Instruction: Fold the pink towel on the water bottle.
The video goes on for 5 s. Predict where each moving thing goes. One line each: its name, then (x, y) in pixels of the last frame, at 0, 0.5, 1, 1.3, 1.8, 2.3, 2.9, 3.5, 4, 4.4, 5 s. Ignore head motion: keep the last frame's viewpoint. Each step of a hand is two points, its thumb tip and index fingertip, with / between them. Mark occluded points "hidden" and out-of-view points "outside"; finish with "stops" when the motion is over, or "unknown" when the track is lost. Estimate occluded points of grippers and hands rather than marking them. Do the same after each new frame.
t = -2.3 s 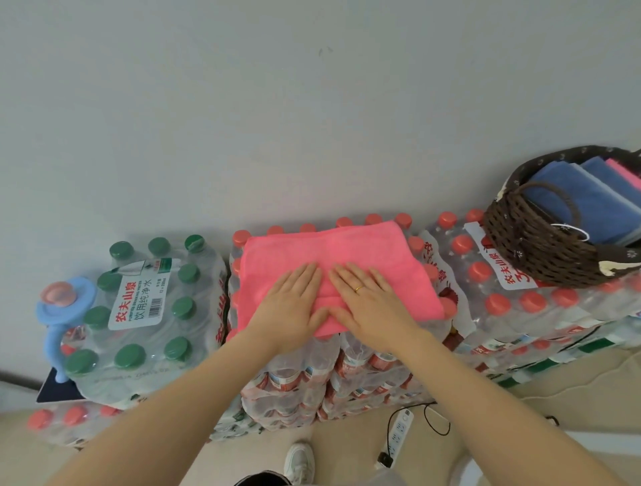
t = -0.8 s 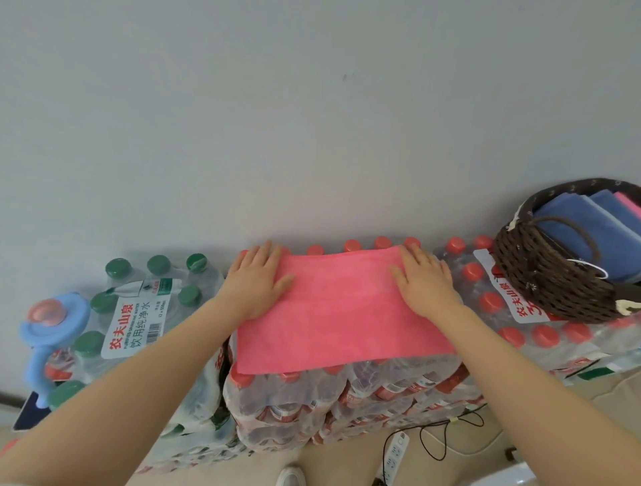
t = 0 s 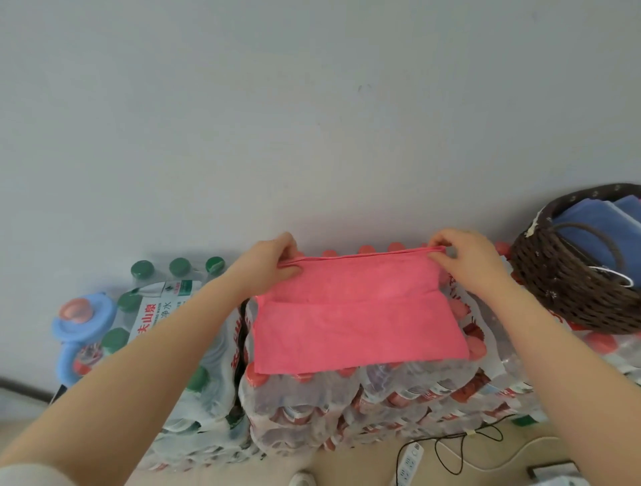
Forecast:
pink towel: (359, 311) (365, 334) (364, 343) (356, 339) (359, 338) (358, 333) (356, 318) (353, 303) (349, 298) (357, 302) (421, 289)
left hand: (299, 268)/(293, 260) (292, 353)/(302, 342) (341, 320)/(328, 319) (349, 349)/(328, 289) (338, 371)/(332, 305) (301, 295)/(297, 306) (323, 326)/(310, 303) (296, 263)/(289, 267) (353, 300)/(340, 264) (382, 302)/(370, 259) (456, 317)/(435, 263)
right hand: (430, 253)/(429, 249) (459, 328)/(444, 326) (392, 314)/(378, 298) (356, 336)/(363, 288) (398, 332)/(396, 289) (422, 286)/(412, 289) (400, 317)/(400, 304) (408, 267)/(409, 263) (361, 291)/(356, 260) (425, 286)/(442, 291) (472, 265)/(472, 261)

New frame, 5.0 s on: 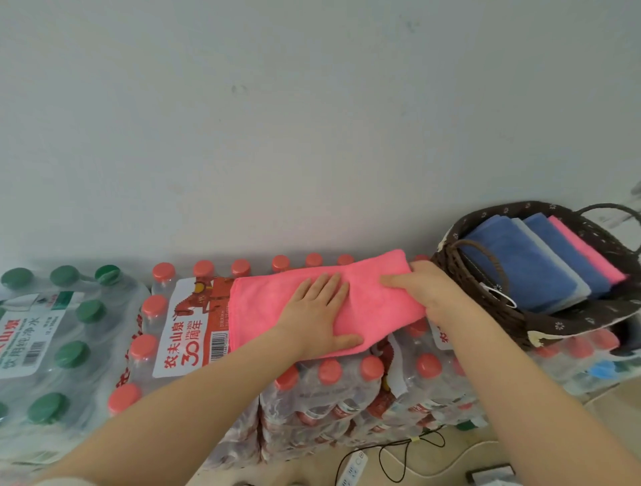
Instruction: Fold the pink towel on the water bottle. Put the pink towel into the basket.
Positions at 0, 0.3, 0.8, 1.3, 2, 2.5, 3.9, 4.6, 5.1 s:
pink towel: (329, 304) (309, 316) (298, 311) (304, 310) (295, 307) (334, 316) (337, 311) (333, 304) (435, 268)
left hand: (359, 334)/(347, 276) (305, 283)/(314, 274) (311, 272)/(311, 273) (278, 287)/(260, 278) (264, 273)/(268, 279) (337, 276)/(345, 293) (346, 300)/(352, 300) (302, 333)/(339, 265) (409, 220)/(420, 223)
right hand: (376, 280)/(382, 275) (331, 294)/(332, 283) (306, 302)/(320, 282) (311, 285)/(307, 259) (328, 292)/(312, 283) (347, 269)/(351, 301) (374, 343)/(367, 314) (330, 333)/(363, 303) (513, 281)/(489, 262)

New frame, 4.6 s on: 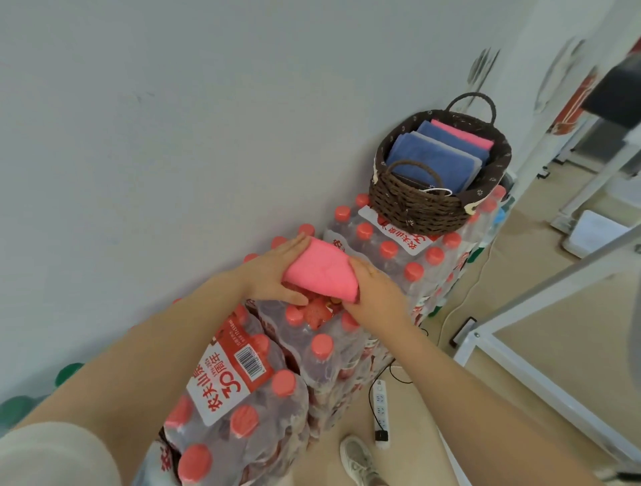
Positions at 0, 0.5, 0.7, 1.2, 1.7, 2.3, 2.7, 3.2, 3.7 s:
pink towel: (322, 269) (396, 190) (443, 132) (440, 152) (422, 173) (413, 181) (420, 176) (427, 179) (434, 167)
left hand: (314, 304)/(307, 235) (359, 162)/(364, 162) (422, 114)/(413, 104) (414, 146)/(408, 136) (395, 172)/(400, 143) (405, 177)/(403, 172) (400, 172)/(406, 159) (412, 181)/(423, 135) (393, 134)/(422, 110)
right hand: (335, 291)/(346, 253) (454, 170)/(429, 167) (477, 117)/(469, 113) (460, 155)/(470, 146) (446, 185)/(465, 174) (433, 190)/(408, 188) (440, 187)/(433, 198) (444, 171)/(458, 149) (469, 154)/(469, 134)

